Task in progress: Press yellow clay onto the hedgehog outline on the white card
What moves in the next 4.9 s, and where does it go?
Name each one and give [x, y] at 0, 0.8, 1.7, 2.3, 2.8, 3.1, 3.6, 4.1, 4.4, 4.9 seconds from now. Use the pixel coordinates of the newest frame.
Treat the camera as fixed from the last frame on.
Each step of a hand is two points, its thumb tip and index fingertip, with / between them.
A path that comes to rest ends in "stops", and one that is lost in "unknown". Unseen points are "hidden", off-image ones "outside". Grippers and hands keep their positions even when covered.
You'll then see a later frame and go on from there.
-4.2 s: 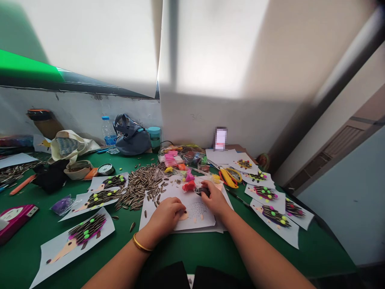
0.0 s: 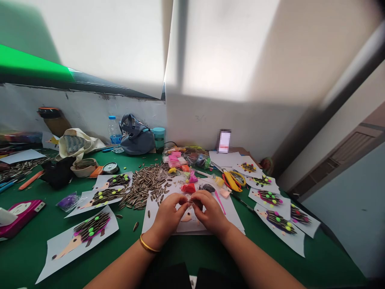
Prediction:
bag of brown clay: [196, 203] [195, 205] [195, 204] [196, 202] [194, 200] [194, 203] [199, 194] [213, 172] [204, 177] [204, 177]
left hand: [188, 203]/[187, 203] [188, 203]/[186, 206] [187, 202]/[183, 205] [182, 196]/[181, 203] [185, 199]/[185, 198] [188, 202]/[191, 201] [182, 196]/[183, 193] [180, 193]/[182, 196] [183, 200]/[182, 203] [183, 206]/[186, 206]
right hand: [196, 205]/[191, 199] [195, 207]/[189, 201] [195, 206]/[191, 200] [196, 205]/[193, 200] [196, 205]/[193, 199] [193, 208]/[190, 203] [201, 198]/[198, 194] [212, 175]/[211, 172] [212, 176]/[210, 173] [198, 216]/[189, 212]

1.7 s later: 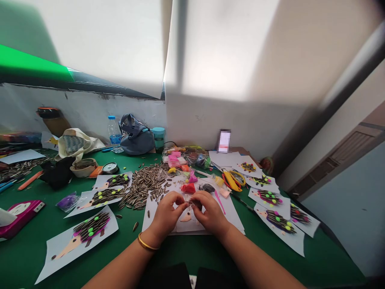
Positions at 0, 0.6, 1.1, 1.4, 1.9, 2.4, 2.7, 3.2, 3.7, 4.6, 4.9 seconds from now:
bag of brown clay: [195, 204] [196, 202] [194, 200] [194, 203] [199, 194] [213, 172] [204, 177] stops
left hand: [187, 202]/[183, 205] [181, 196]/[181, 203] [185, 199]/[184, 198] [187, 202]/[191, 201] [182, 196]/[182, 193] [180, 193]/[181, 196] [183, 200]/[181, 203] [183, 206]/[186, 206] [183, 210]/[183, 211] [179, 212]/[183, 211] [181, 215]/[183, 217]
right hand: [195, 206]/[190, 200] [195, 205]/[192, 200] [196, 205]/[192, 199] [193, 208]/[190, 203] [201, 198]/[198, 194] [211, 175]/[211, 171] [212, 176]/[210, 173] [198, 216]/[188, 212] [201, 210]/[193, 205] [205, 205]/[199, 203] [205, 205]/[199, 203]

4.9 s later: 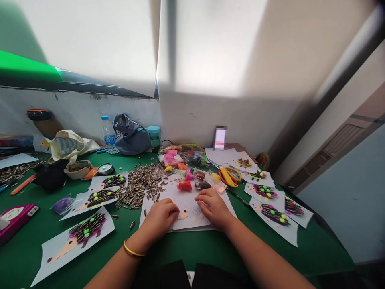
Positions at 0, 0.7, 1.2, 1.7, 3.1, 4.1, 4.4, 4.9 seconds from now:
bag of black clay: [202, 185] [202, 185] [202, 185] [202, 185] [202, 185] [208, 166] [205, 167] [203, 167]
white card with hedgehog outline: [193, 213] [193, 213] [193, 213] [193, 213] [192, 210] [185, 211] stops
left hand: [177, 213]/[179, 215] [177, 213]/[180, 216] [177, 213]/[178, 215] [177, 214]/[177, 214] [181, 221]/[185, 211] [178, 194]/[179, 184] [179, 190]/[181, 183] [180, 188]/[180, 182]

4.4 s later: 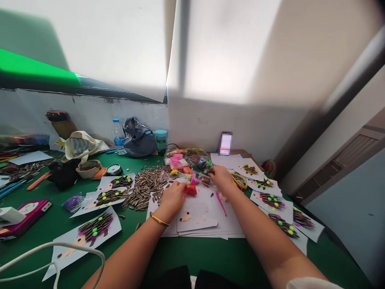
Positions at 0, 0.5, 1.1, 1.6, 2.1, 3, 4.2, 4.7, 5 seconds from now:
small clear bag of yellow clay: [220, 183] [220, 183] [220, 183] [220, 183] [220, 179] [196, 202] stops
left hand: [184, 194]/[186, 187] [185, 192]/[185, 185] [177, 206]/[185, 198] [180, 204]/[186, 198] [181, 202]/[186, 198] [192, 199]/[192, 202] [195, 202]/[195, 204] [195, 202]/[196, 202] [195, 202]/[193, 199]
right hand: [210, 173]/[210, 171] [208, 183]/[206, 183] [210, 198]/[208, 197] [227, 183]/[224, 181] [221, 182]/[223, 177] [195, 210]/[192, 195] [197, 205]/[196, 198] [199, 204]/[198, 206] [195, 207]/[196, 199]

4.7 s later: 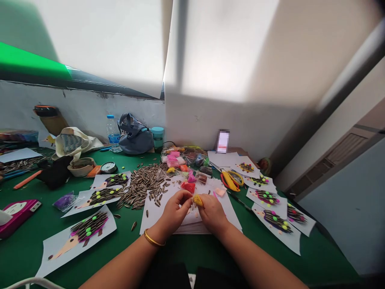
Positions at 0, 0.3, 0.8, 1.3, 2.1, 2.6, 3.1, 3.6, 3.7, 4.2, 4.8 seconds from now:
left hand: [193, 200]/[193, 199] [192, 199]/[190, 197] [191, 200]/[189, 202] [187, 199]/[188, 199] [190, 203]/[192, 208] [192, 204]/[194, 206] [189, 202]/[191, 206] [189, 202]/[191, 205] [189, 202]/[191, 206] [192, 208]/[195, 202] [191, 202]/[194, 196]
right hand: [197, 202]/[195, 204] [192, 205]/[194, 197] [194, 203]/[194, 207] [193, 205]/[193, 196] [195, 206]/[194, 199] [196, 202]/[197, 208] [202, 202]/[195, 200] [198, 201]/[197, 201] [196, 204]/[195, 199] [200, 201]/[194, 200] [198, 203]/[192, 195]

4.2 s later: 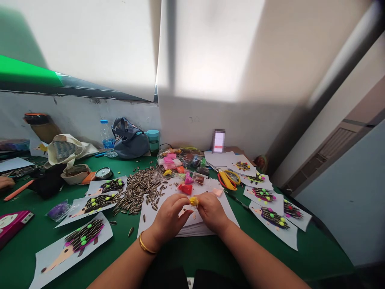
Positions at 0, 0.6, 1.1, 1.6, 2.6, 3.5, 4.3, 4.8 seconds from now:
small clear bag of yellow clay: [194, 201] [192, 200] [191, 202] [192, 202] [198, 199] [205, 188] [210, 180] [210, 180]
lump of yellow clay: hidden hidden hidden [187, 200] [180, 194] hidden hidden hidden
left hand: [189, 210]/[191, 204] [188, 204]/[190, 198] [190, 207]/[191, 202] [190, 203]/[189, 199] [178, 192]/[182, 187] [181, 194]/[182, 191] [190, 196]/[183, 181] [185, 188]/[189, 177]
right hand: [197, 203]/[191, 202] [195, 204]/[188, 197] [195, 202]/[193, 205] [189, 207]/[191, 201] [193, 203]/[194, 195] [203, 188]/[205, 191] [151, 256]/[146, 212] [164, 225]/[162, 189]

